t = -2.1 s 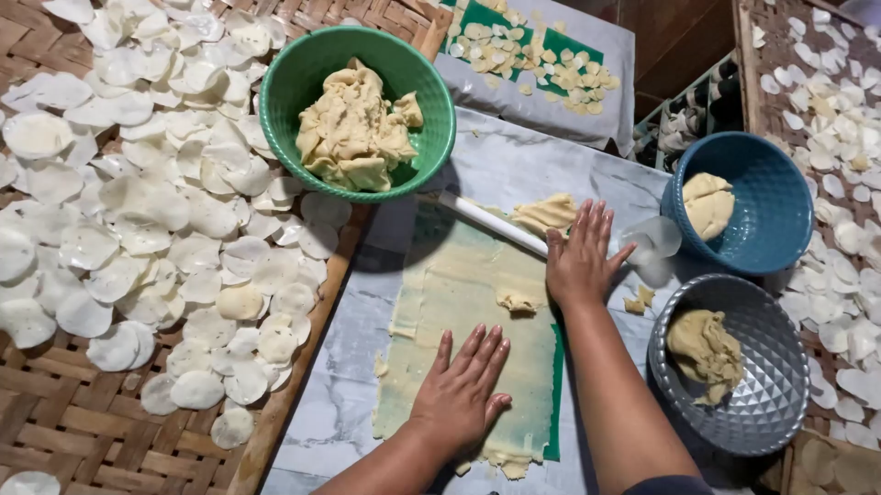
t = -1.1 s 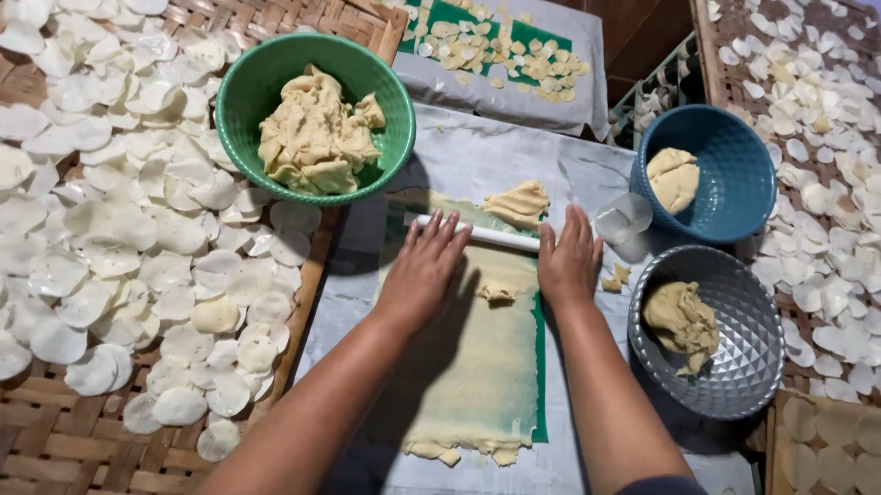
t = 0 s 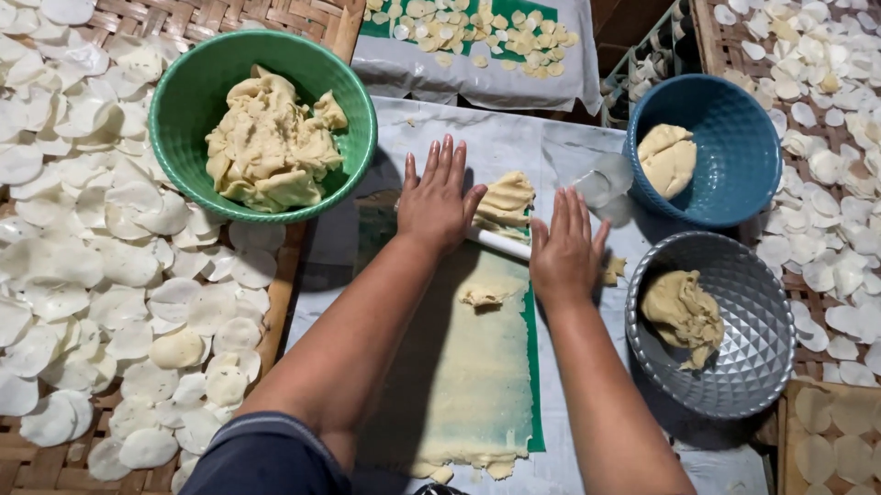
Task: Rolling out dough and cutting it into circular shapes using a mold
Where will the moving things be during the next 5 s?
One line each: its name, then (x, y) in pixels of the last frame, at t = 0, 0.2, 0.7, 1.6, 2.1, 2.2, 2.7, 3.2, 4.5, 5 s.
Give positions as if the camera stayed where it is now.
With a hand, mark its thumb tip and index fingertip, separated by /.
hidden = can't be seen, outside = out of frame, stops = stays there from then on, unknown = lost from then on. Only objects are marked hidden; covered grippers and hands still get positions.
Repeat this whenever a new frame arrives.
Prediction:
white rolling pin: (496, 242) (501, 244) (507, 229) (497, 309) (485, 322) (489, 323) (468, 291) (490, 319) (504, 391) (509, 428)
left hand: (486, 187)/(462, 147) (465, 225)/(450, 186) (458, 209)/(446, 168) (441, 265)/(436, 237) (456, 354)/(441, 305) (435, 345)/(445, 313) (425, 266)/(413, 230) (467, 354)/(445, 304) (481, 365)/(456, 316) (472, 386)/(449, 336)
right hand: (533, 219)/(560, 190) (515, 278)/(545, 242) (531, 266)/(543, 236) (524, 307)/(535, 283) (526, 350)/(537, 306) (537, 338)/(525, 300) (507, 276)/(501, 255) (514, 324)/(524, 280) (521, 342)/(529, 300) (517, 386)/(531, 342)

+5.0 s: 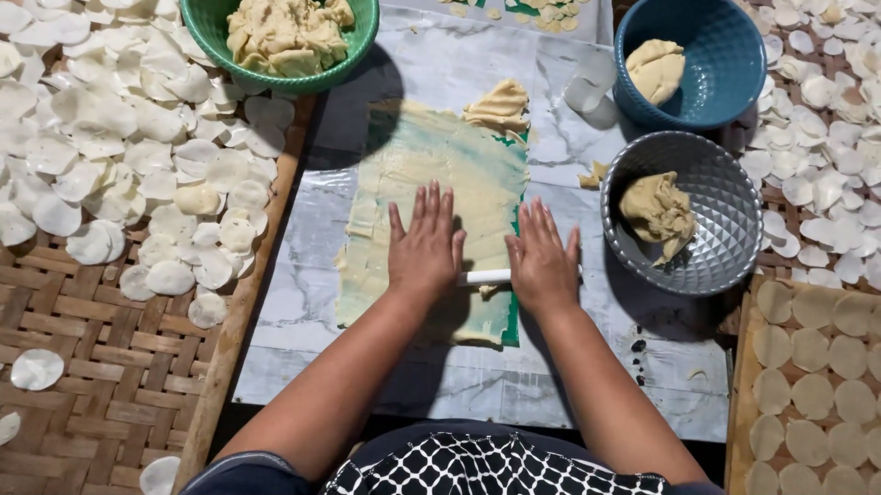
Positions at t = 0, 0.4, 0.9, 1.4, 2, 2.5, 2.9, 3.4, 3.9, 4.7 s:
white rolling pin: (496, 276) (501, 302) (505, 327) (514, 345) (578, 292) (580, 292) (581, 294) (578, 290) (582, 296) (532, 328)
left hand: (463, 231)/(447, 192) (470, 284)/(456, 242) (469, 315)/(461, 270) (477, 358)/(477, 311) (437, 395)/(431, 358) (425, 357)/(401, 343) (370, 349)/(366, 340) (468, 324)/(468, 312) (509, 320)/(520, 303) (494, 332)/(498, 289)
right hand: (505, 237)/(521, 207) (503, 300)/(514, 265) (507, 330)/(517, 289) (516, 368)/(511, 337) (588, 324)/(601, 298) (599, 329)/(609, 308) (597, 330)/(606, 307) (598, 328)/(605, 307) (599, 341)/(607, 316) (533, 362)/(551, 320)

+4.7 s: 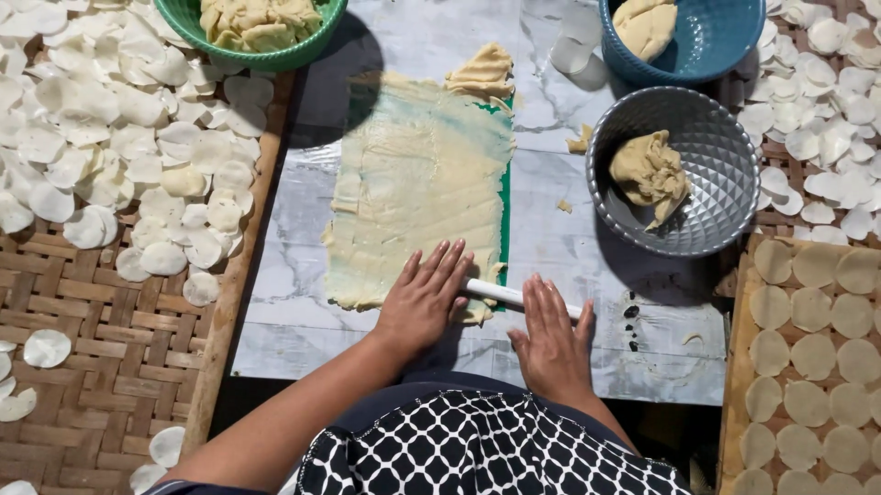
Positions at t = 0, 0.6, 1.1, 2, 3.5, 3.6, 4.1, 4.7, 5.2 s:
white rolling pin: (507, 294) (509, 289) (500, 300) (500, 275) (486, 264) (485, 268) (471, 270) (475, 245) (479, 226)
small dough scrap: hidden hidden hidden hidden (515, 259) (505, 246) (493, 246) hidden hidden
left hand: (468, 300)/(470, 255) (454, 279)/(471, 262) (456, 284)/(472, 254) (460, 261)/(460, 217) (457, 260)/(457, 217) (451, 270)/(454, 225) (439, 262)/(446, 252) (442, 241)/(455, 211) (458, 193)/(448, 156)
right hand: (509, 328)/(526, 285) (525, 303)/(522, 276) (513, 305)/(530, 271) (519, 277)/(541, 244) (521, 259)/(514, 245) (508, 242)/(506, 233) (517, 263)/(522, 261) (504, 276)/(518, 235) (499, 228)/(521, 192)

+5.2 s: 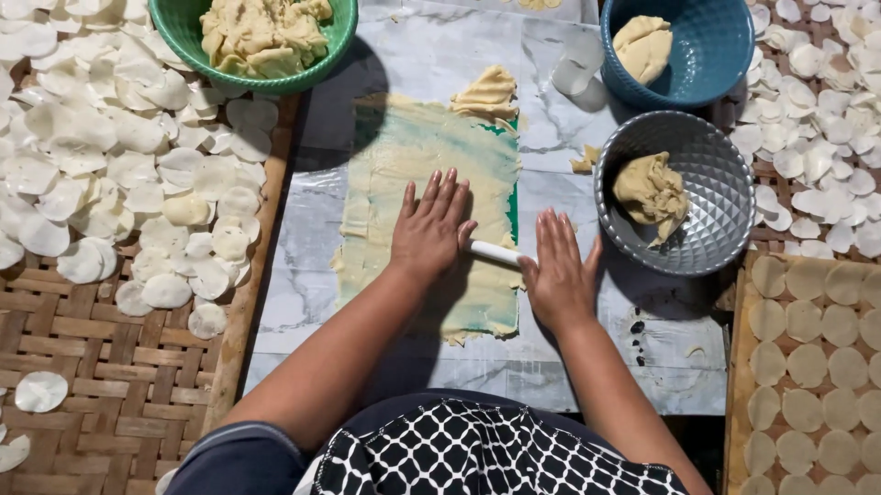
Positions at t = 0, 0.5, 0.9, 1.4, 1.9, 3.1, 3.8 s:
white rolling pin: (498, 254) (488, 236) (492, 237) (496, 219) (490, 214) (483, 173) (482, 170)
left hand: (477, 222)/(465, 184) (458, 194)/(440, 161) (461, 217)/(451, 180) (468, 206)/(459, 167) (466, 191)/(457, 159) (456, 154)/(442, 120) (453, 126)/(437, 96)
right hand: (519, 256)/(539, 219) (516, 225)/(531, 192) (517, 228)/(543, 200) (505, 239)/(534, 202) (501, 243)/(532, 205) (493, 174)/(521, 143) (494, 162)/(523, 131)

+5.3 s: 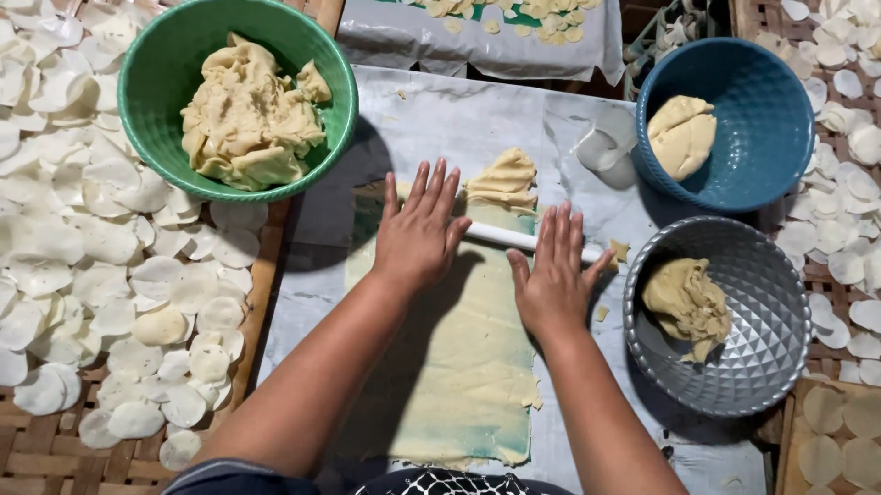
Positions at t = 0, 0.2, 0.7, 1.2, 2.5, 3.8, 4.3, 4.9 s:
white rolling pin: (509, 238) (502, 240) (491, 246) (461, 280) (606, 312) (616, 321) stops
translucent plastic cup mold: (606, 142) (606, 142) (606, 142) (606, 142) (606, 142) (526, 398) (500, 455) (492, 454)
left hand: (472, 221)/(456, 173) (450, 299)/(437, 242) (353, 405)/(334, 356) (404, 303)/(393, 254) (349, 403)/(314, 354) (362, 411)/(319, 359) (358, 415)/(312, 363) (351, 423)/(311, 371)
right hand: (511, 249)/(550, 212) (505, 254)/(550, 215) (519, 288)/(520, 269) (450, 310)/(471, 267) (593, 380)/(626, 350) (530, 422)/(529, 348) (516, 467)/(495, 405) (473, 409)/(489, 391)

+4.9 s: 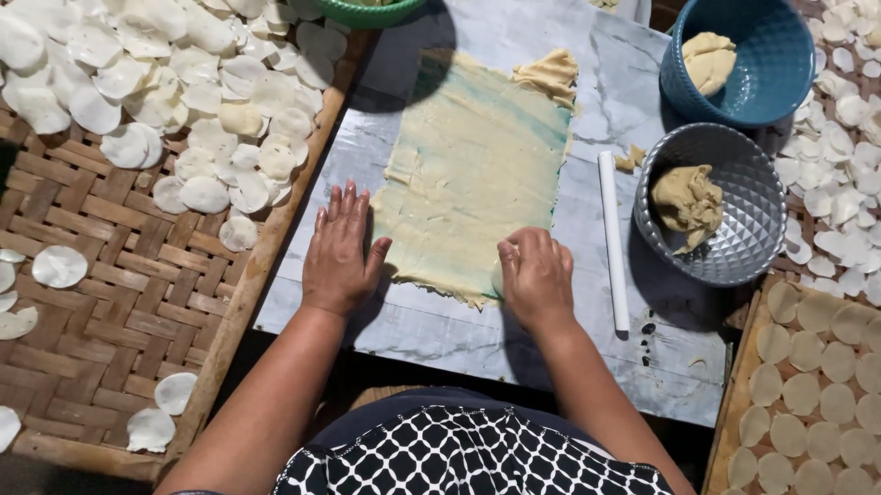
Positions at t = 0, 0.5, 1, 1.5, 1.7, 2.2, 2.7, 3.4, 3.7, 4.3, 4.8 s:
translucent plastic cup mold: (513, 274) (516, 279) (519, 282) (532, 238) (525, 237) (520, 234) (519, 234) (531, 190) stops
right hand: (498, 245)/(509, 246) (504, 252)/(511, 259) (493, 272)/(511, 242) (523, 242)/(537, 198) (514, 243)/(529, 207) (505, 213)/(520, 216) (505, 213)/(533, 212) (514, 172)/(536, 168) (520, 168)/(533, 173) (524, 166)/(533, 167) (517, 182)/(545, 173)

